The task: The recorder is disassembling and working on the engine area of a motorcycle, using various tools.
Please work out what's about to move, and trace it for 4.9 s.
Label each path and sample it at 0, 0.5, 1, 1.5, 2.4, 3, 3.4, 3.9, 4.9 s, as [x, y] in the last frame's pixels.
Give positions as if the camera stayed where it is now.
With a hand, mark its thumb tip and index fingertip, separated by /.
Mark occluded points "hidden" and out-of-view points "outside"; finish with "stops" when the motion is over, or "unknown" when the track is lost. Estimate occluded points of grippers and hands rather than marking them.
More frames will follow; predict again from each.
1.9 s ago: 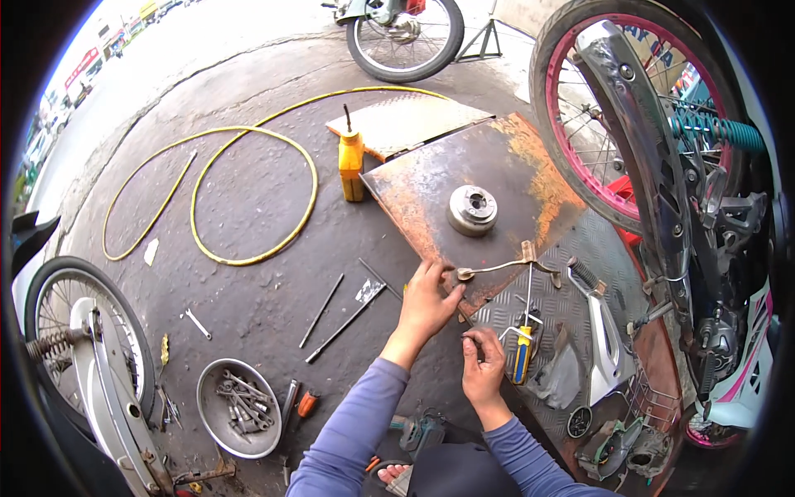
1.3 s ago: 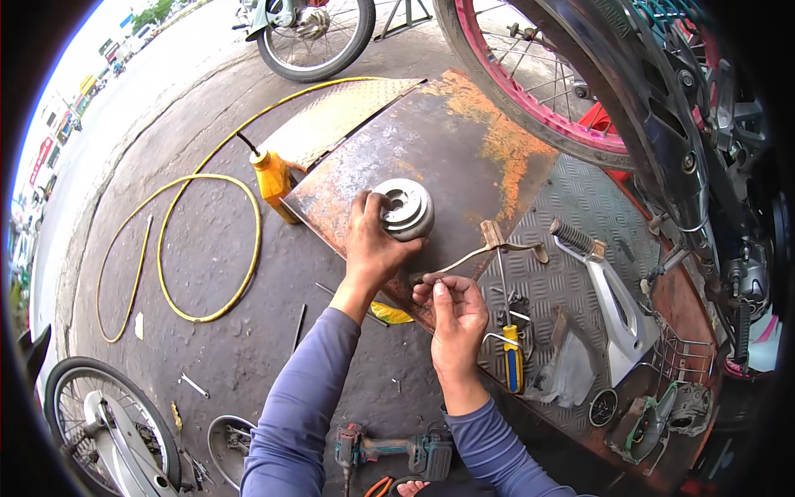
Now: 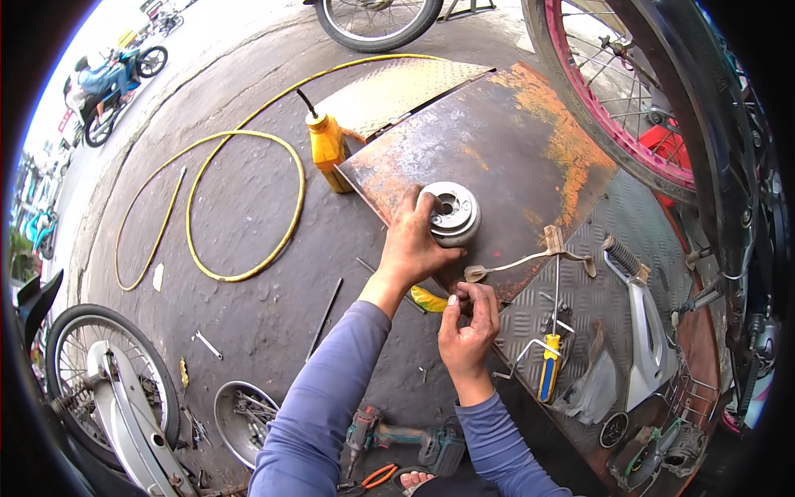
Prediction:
left hand: [459, 248]/[437, 206] [485, 326]/[481, 292] outside outside outside outside outside stops
right hand: [458, 299]/[464, 285] [392, 295]/[394, 282] [305, 423]/[293, 420] outside outside outside outside outside outside

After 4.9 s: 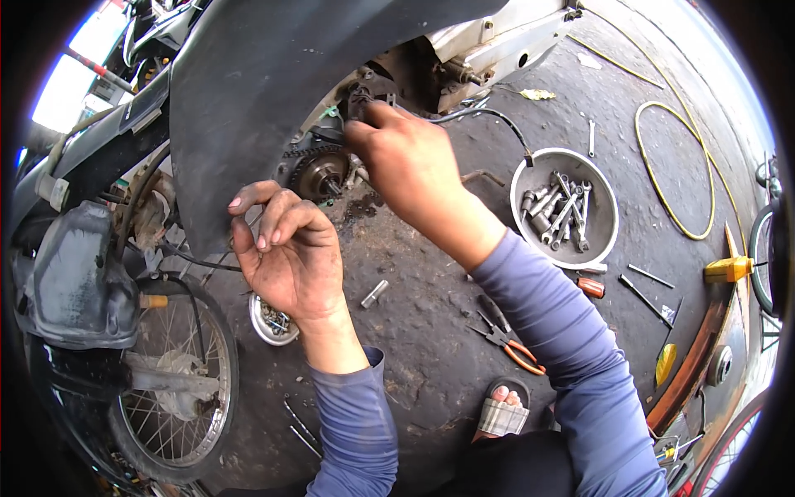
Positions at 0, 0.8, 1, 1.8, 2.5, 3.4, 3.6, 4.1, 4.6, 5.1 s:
sprocket with short chain: [320, 173] [310, 185] [307, 184] [317, 192] [327, 199] [417, 290] [404, 305] [528, 316] [678, 420] [724, 395]
left hand: [231, 222]/[232, 217] [286, 311]/[292, 313] [298, 324]/[306, 332] [266, 218]/[255, 191] [275, 242]/[285, 207] [392, 313]/[395, 306] [356, 308]/[373, 307] [470, 323]/[474, 323] [649, 412]/[646, 401] [725, 370]/[724, 366]
right hand: [364, 147]/[362, 140] [335, 152]/[346, 177] [322, 172]/[341, 191] unknown

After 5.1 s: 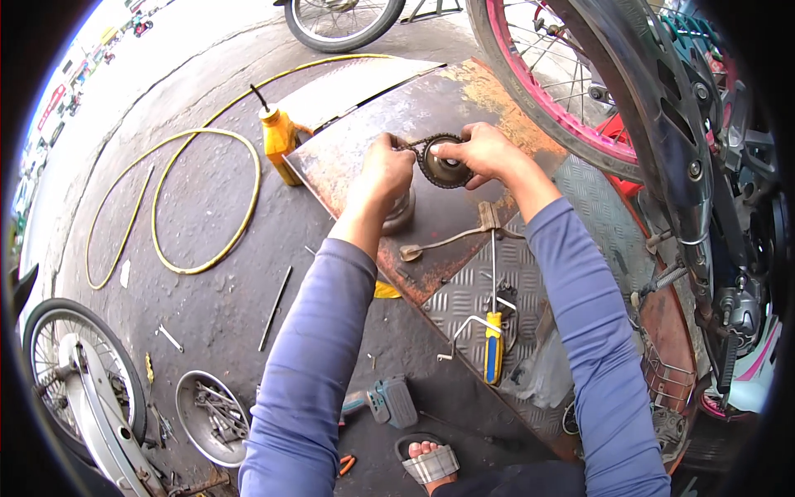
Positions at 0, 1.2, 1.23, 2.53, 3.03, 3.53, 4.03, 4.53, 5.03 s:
sprocket with short chain: [446, 160] [427, 233] stops
left hand: [408, 160]/[405, 156] outside outside outside outside outside outside outside outside
right hand: [440, 153]/[467, 145] [241, 429]/[233, 424] [236, 456]/[226, 453] outside outside outside outside outside/[407, 494] outside/[401, 495]

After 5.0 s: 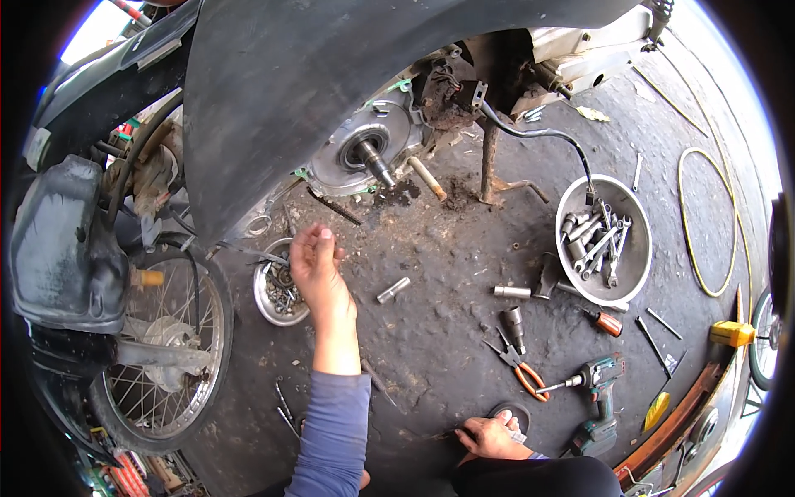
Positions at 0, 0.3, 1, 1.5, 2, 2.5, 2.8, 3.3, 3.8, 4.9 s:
black timing chain: [335, 207] [311, 207] [254, 233] [293, 221] [321, 217] [339, 196] [314, 202] [301, 209] stops
left hand: [327, 229]/[317, 219] [314, 226]/[313, 217] [217, 272]/[213, 261] [265, 260]/[271, 255] [325, 256]/[316, 250] [343, 221]/[326, 200] [317, 224]/[315, 215] [289, 235]/[289, 231] [284, 249]/[285, 244] [263, 258]/[265, 247]

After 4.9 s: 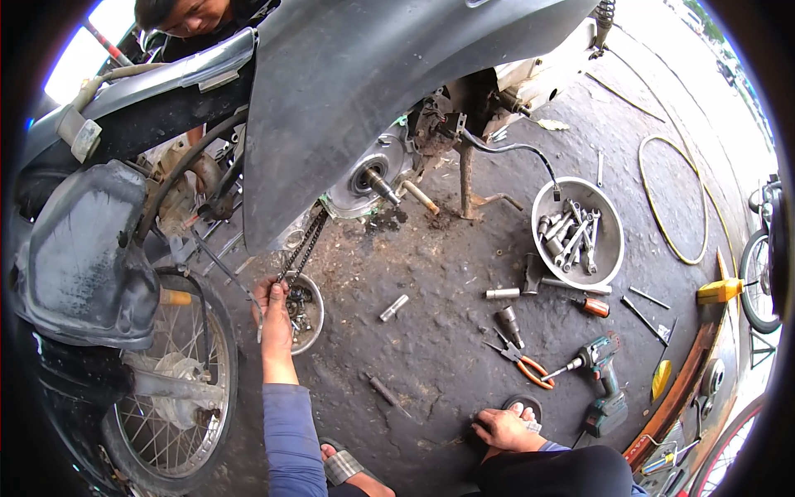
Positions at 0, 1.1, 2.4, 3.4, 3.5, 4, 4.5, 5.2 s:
left hand: [273, 286]/[273, 277] [310, 274]/[303, 266] [569, 376]/[565, 360] outside outside unknown
right hand: [477, 428]/[484, 423] [475, 429]/[482, 422] [591, 386]/[602, 377] [366, 465]/[338, 461] [355, 486]/[330, 474] outside [136, 489]/[133, 477] outside

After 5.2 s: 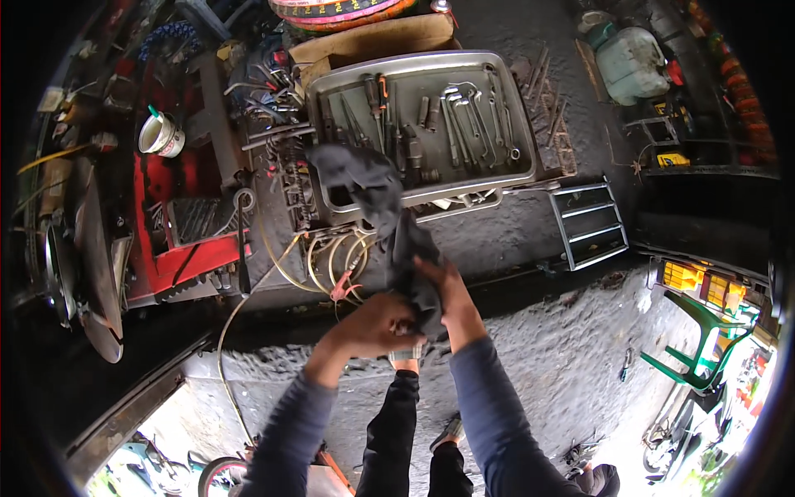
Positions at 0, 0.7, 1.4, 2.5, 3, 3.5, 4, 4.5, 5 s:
dark grey cloth: [391, 224] [558, 155] [495, 138] [495, 138] [495, 138] [495, 138] hidden hidden hidden
steel hand impact driver: hidden hidden hidden [526, 434] [449, 424] outside outside outside outside
left hand: [430, 329]/[422, 309] [360, 136]/[353, 121] [373, 186]/[373, 177] [172, 223]/[171, 220] [263, 347]/[261, 346] outside outside outside outside
right hand: [430, 260]/[423, 257] [580, 137]/[598, 122] [398, 261]/[422, 224] [506, 431]/[516, 424] [430, 431]/[448, 435] outside outside outside outside

